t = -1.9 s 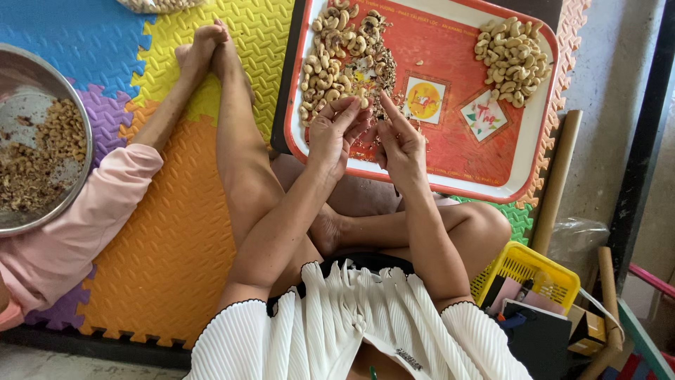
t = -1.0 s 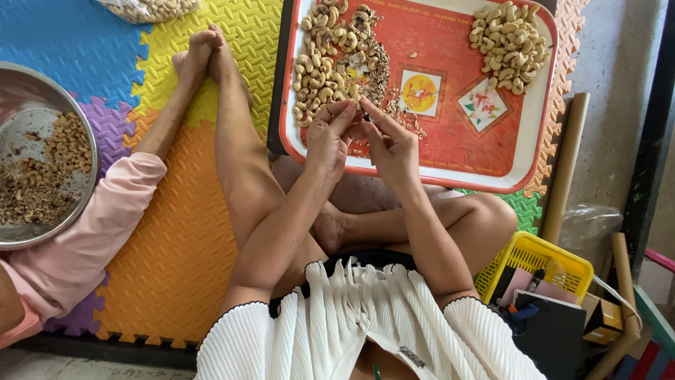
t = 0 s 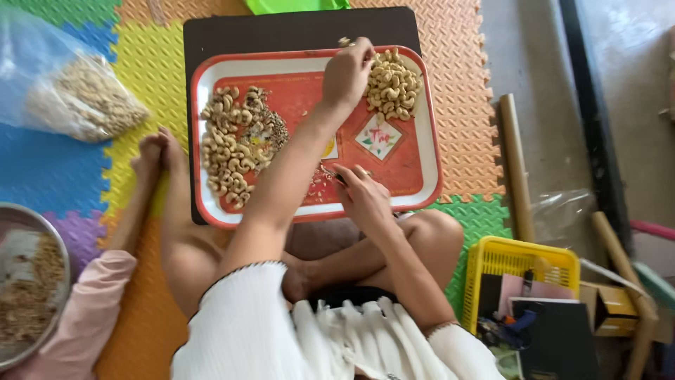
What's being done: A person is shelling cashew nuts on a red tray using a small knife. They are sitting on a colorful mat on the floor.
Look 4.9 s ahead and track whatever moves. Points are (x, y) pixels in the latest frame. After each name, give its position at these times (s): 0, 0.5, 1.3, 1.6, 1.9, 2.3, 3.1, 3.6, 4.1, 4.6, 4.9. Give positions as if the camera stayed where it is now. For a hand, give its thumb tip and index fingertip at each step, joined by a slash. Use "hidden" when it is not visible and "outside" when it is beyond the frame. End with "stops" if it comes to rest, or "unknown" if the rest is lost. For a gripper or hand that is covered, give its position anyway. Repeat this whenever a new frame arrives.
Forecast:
small black-handled knife: (339, 177) (346, 180) (304, 186) (292, 184) (285, 184) (279, 184) (275, 192) (258, 187) (258, 183) (255, 182) (277, 173)
cashew nut: hidden hidden hidden (257, 155) (272, 170) (269, 172) (269, 177) (268, 172) (261, 168) stops
left hand: (378, 56)/(378, 53) (302, 78)/(303, 75) (223, 113)/(224, 113) (256, 167)/(255, 157) (262, 177)/(264, 167) (268, 181)/(264, 167) (265, 184)/(266, 174) (263, 180)/(264, 172) (259, 178)/(259, 169) (260, 177)/(259, 169) (256, 177)/(253, 164)
right hand: (337, 187)/(334, 171) (347, 187)/(356, 193) (308, 196)/(304, 175) (303, 193)/(292, 174) (293, 194)/(283, 174) (290, 193)/(277, 173) (286, 197)/(273, 171) (269, 195)/(250, 173) (270, 192)/(251, 174) (264, 184)/(246, 170) (286, 180)/(272, 162)

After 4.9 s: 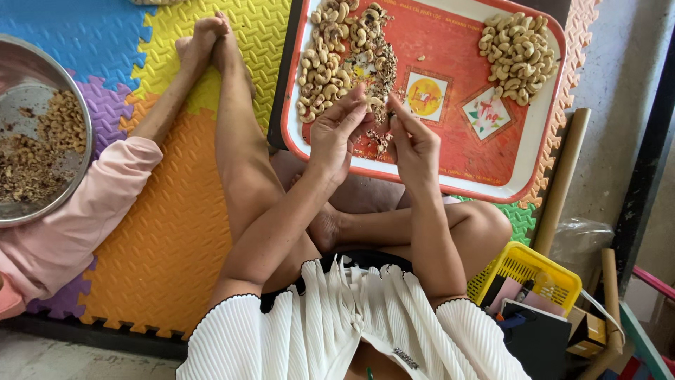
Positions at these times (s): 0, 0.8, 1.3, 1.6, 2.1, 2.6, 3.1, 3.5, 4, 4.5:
small black-handled knife: (390, 116) (397, 129) (394, 132) (390, 120) (384, 135) (383, 140) (377, 127) (372, 122) (370, 130) (379, 125)
left hand: (364, 112)/(363, 96) (357, 105)/(363, 95) (362, 110)/(370, 108) (365, 112)/(367, 104) (370, 113)/(373, 103) (369, 114)/(372, 101) (364, 113)/(363, 96) (362, 112)/(360, 97) (359, 112)/(362, 101) (363, 106)/(366, 99)
right hand: (396, 127)/(392, 102) (404, 131)/(406, 98) (399, 134)/(396, 106) (394, 134)/(402, 99) (394, 144)/(391, 111) (392, 149)/(386, 115) (383, 137)/(381, 106) (377, 135)/(372, 107) (383, 139)/(366, 114) (383, 130)/(372, 115)

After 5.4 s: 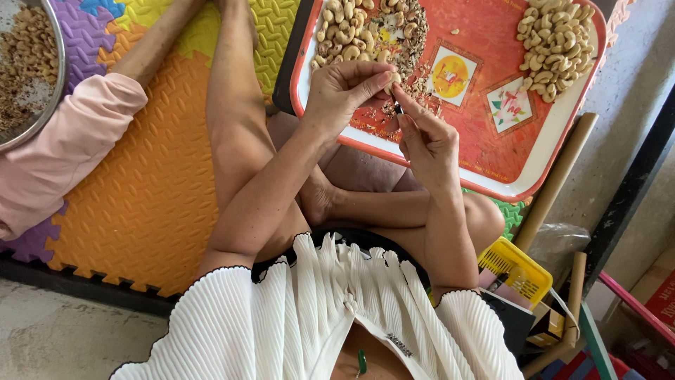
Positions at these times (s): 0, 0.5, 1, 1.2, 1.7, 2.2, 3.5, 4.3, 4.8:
small black-handled knife: (399, 110) (395, 111) (397, 113) (397, 116) (401, 117) (418, 125) (405, 114) (399, 105) (400, 100)
cashew nut: (393, 79) (393, 80) (393, 83) (393, 88) (397, 90) (398, 92) (399, 91) (396, 88) (395, 86)
left hand: (388, 82)/(393, 72) (387, 81)/(393, 73) (387, 81)/(392, 76) (391, 86)/(395, 83) (392, 90)/(399, 85) (394, 89)/(398, 85) (395, 94)/(399, 89) (397, 87)/(397, 83) (396, 86)/(393, 80)
right hand: (403, 123)/(398, 95) (401, 123)/(396, 97) (401, 126)/(396, 98) (401, 129)/(395, 103) (405, 128)/(401, 107) (423, 127)/(420, 99) (407, 129)/(409, 95) (406, 118)/(405, 84) (404, 113)/(404, 80)

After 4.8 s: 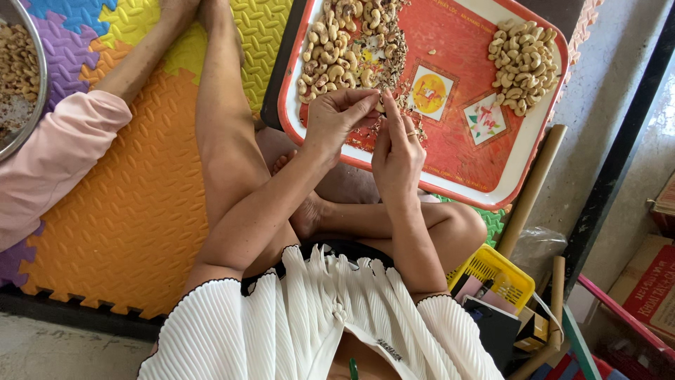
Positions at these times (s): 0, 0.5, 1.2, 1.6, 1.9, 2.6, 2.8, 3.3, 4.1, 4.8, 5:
small black-handled knife: (384, 116) (394, 126) (408, 109) (388, 114) (379, 110) (377, 107) (377, 107) (374, 100) (378, 104) (398, 112) (419, 137)
cashew nut: (379, 102) (381, 100) (379, 89) (372, 84) (378, 87) (375, 85) (373, 85) (369, 81) (377, 80) (372, 89) (387, 89)
left hand: (379, 103)/(377, 97) (378, 103)/(378, 95) (366, 101)/(373, 85) (366, 90)/(369, 80) (371, 93)/(373, 84) (369, 98)/(365, 89) (369, 95)/(357, 89) (367, 99)/(352, 90) (376, 92)/(370, 88) (366, 93)/(369, 82) (386, 98)/(391, 89)
right hand: (388, 128)/(387, 98) (397, 127)/(394, 99) (413, 120)/(415, 87) (385, 125)/(393, 89) (382, 120)/(392, 83) (380, 118)/(388, 82) (378, 118)/(384, 83) (379, 116)/(382, 86) (382, 115)/(384, 82) (401, 126)/(403, 96) (419, 150)/(425, 120)

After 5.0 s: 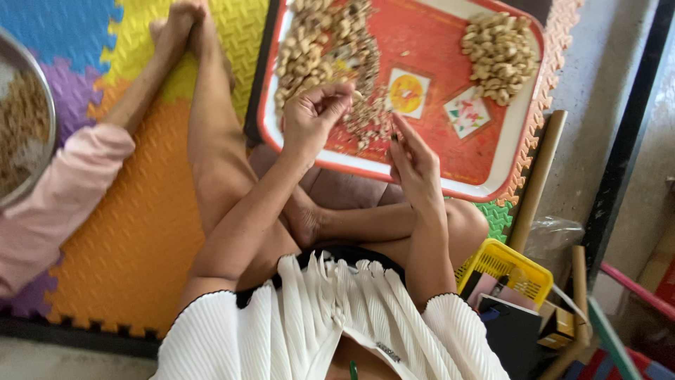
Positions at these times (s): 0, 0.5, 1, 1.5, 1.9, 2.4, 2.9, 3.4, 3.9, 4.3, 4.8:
small black-handled knife: (394, 137) (468, 190) (436, 159) (391, 158) (384, 113) (365, 113) (360, 113) (356, 108) (351, 100) (349, 98) (372, 102)
cashew nut: hidden hidden hidden hidden (358, 70) (359, 92) (357, 91) (353, 88) (349, 84) stops
left hand: (356, 104)/(359, 95) (518, 16)/(519, 4) (333, 14)/(339, 4) (341, 22)/(349, 10) (350, 85)/(351, 73) (355, 99)/(356, 87) (351, 102)/(351, 90) (346, 101)/(346, 88) (347, 98)/(346, 85) (344, 94)/(342, 82) (338, 93)/(339, 78)
right hand: (395, 150)/(398, 121) (465, 200)/(460, 177) (438, 173)/(440, 147) (393, 173)/(389, 144) (385, 130)/(382, 100) (373, 126)/(374, 92) (364, 124)/(365, 91) (357, 120)/(359, 86) (360, 117)/(355, 82) (360, 116)/(351, 85) (376, 117)/(374, 85)

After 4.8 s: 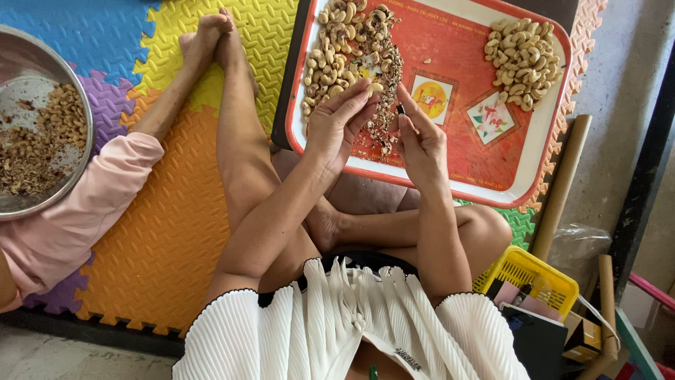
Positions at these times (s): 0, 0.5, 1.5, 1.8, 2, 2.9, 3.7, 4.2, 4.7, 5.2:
small black-handled knife: (401, 110) (382, 115) (377, 106) (379, 103) (376, 106) (394, 109) (376, 109) (379, 114) (379, 108) (379, 107)
right hand: (403, 124)/(403, 93) (386, 130)/(389, 93) (390, 123)/(383, 86) (388, 124)/(382, 87) (388, 124)/(377, 89) (397, 121)/(397, 88) (376, 122)/(379, 87) (380, 128)/(382, 93) (385, 121)/(381, 87) (385, 120)/(377, 87)

